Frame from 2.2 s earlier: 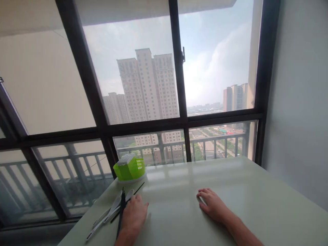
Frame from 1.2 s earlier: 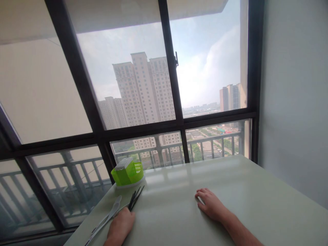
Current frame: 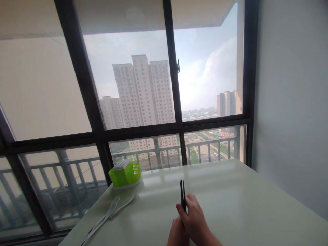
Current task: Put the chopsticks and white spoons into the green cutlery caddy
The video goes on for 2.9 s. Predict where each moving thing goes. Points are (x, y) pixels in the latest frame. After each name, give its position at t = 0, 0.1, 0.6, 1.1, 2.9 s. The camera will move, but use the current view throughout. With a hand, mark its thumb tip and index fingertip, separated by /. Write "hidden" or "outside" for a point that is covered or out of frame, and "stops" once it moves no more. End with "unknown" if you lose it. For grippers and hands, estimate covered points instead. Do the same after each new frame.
pair of black chopsticks: (183, 198) (189, 202) (232, 213) stops
pair of black chopsticks: (184, 198) (189, 202) (233, 213) stops
pair of black chopsticks: (184, 198) (190, 202) (234, 213) (233, 213) (236, 213)
white spoon: (123, 204) (123, 204) (123, 204) (123, 204) (157, 192)
white spoon: (104, 218) (104, 218) (104, 218) (104, 218) (149, 196)
white spoon: (101, 223) (101, 223) (101, 223) (101, 223) (147, 197)
right hand: (178, 205)/(179, 209) (185, 200)/(186, 208) (229, 207)/(231, 211) (228, 204)/(231, 206) (188, 214)/(186, 211)

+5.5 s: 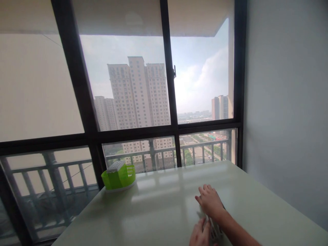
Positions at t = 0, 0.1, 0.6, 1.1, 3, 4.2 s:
green cutlery caddy: (119, 177) (119, 177) (119, 177) (122, 177) (195, 167) (191, 169)
right hand: (198, 197)/(199, 195) (195, 198)/(195, 197) (176, 222)/(173, 222) (175, 228)/(169, 223) (175, 225)/(170, 218) (187, 201)/(186, 204)

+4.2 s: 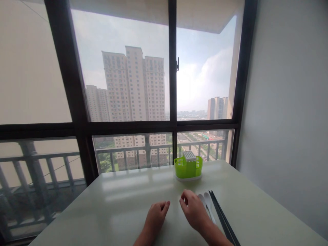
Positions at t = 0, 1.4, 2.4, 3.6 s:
pair of black chopsticks: (221, 215) (216, 204) (208, 183) (177, 194)
left hand: (169, 202)/(165, 215) (170, 202)/(164, 214) (172, 203)/(168, 213) (175, 214)/(178, 216)
right hand: (183, 200)/(182, 203) (219, 202)/(215, 205) (209, 186)/(208, 188) (177, 182)/(178, 185)

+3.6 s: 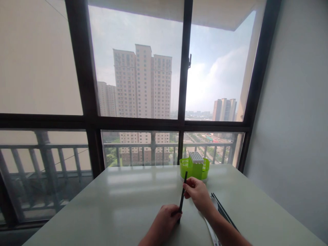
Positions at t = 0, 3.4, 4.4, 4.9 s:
pair of black chopsticks: (182, 196) (187, 159) stops
pair of black chopsticks: (225, 215) hidden (186, 196) (182, 200)
left hand: (180, 216)/(183, 218) (176, 209)/(178, 212) (181, 213)/(185, 208) (181, 216)/(182, 219)

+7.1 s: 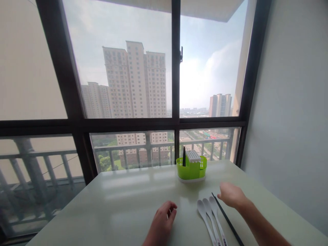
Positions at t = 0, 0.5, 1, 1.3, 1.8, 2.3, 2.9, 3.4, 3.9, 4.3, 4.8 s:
pair of black chopsticks: (227, 219) (233, 216) (188, 197) (178, 202) (179, 200) (183, 159) (182, 157) stops
left hand: (175, 210)/(177, 212) (174, 209)/(175, 214) (180, 214)/(182, 208) (177, 216)/(179, 219) (178, 221)/(179, 224) (176, 208)/(176, 201) (176, 211)/(178, 205) (177, 211)/(178, 205) (177, 212)/(177, 212) (174, 206)/(164, 216) (174, 206)/(165, 216)

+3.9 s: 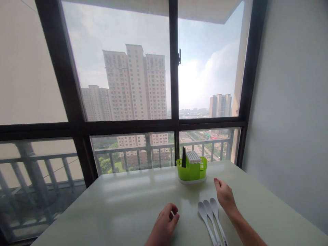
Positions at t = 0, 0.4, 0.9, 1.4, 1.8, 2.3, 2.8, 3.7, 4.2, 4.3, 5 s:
white spoon: (218, 219) (218, 219) (218, 219) (204, 167) (186, 164) (186, 166) (186, 167) hidden hidden hidden hidden
white spoon: (212, 220) (212, 220) (212, 220) (212, 220) (212, 220) (212, 220) (215, 223) (185, 162) (186, 167) hidden hidden
left hand: (178, 215)/(178, 214) (174, 208)/(165, 219) (175, 208)/(166, 218) (176, 209)/(167, 220) stops
right hand: (215, 178)/(215, 186) (212, 189)/(209, 190) (213, 200)/(211, 200) (212, 157)/(210, 156) (187, 158)/(184, 158) (191, 168)/(185, 167) (209, 203)/(204, 199) (188, 156)/(185, 157) (189, 167)/(186, 169) (191, 166)/(187, 167) (201, 203)/(196, 203)

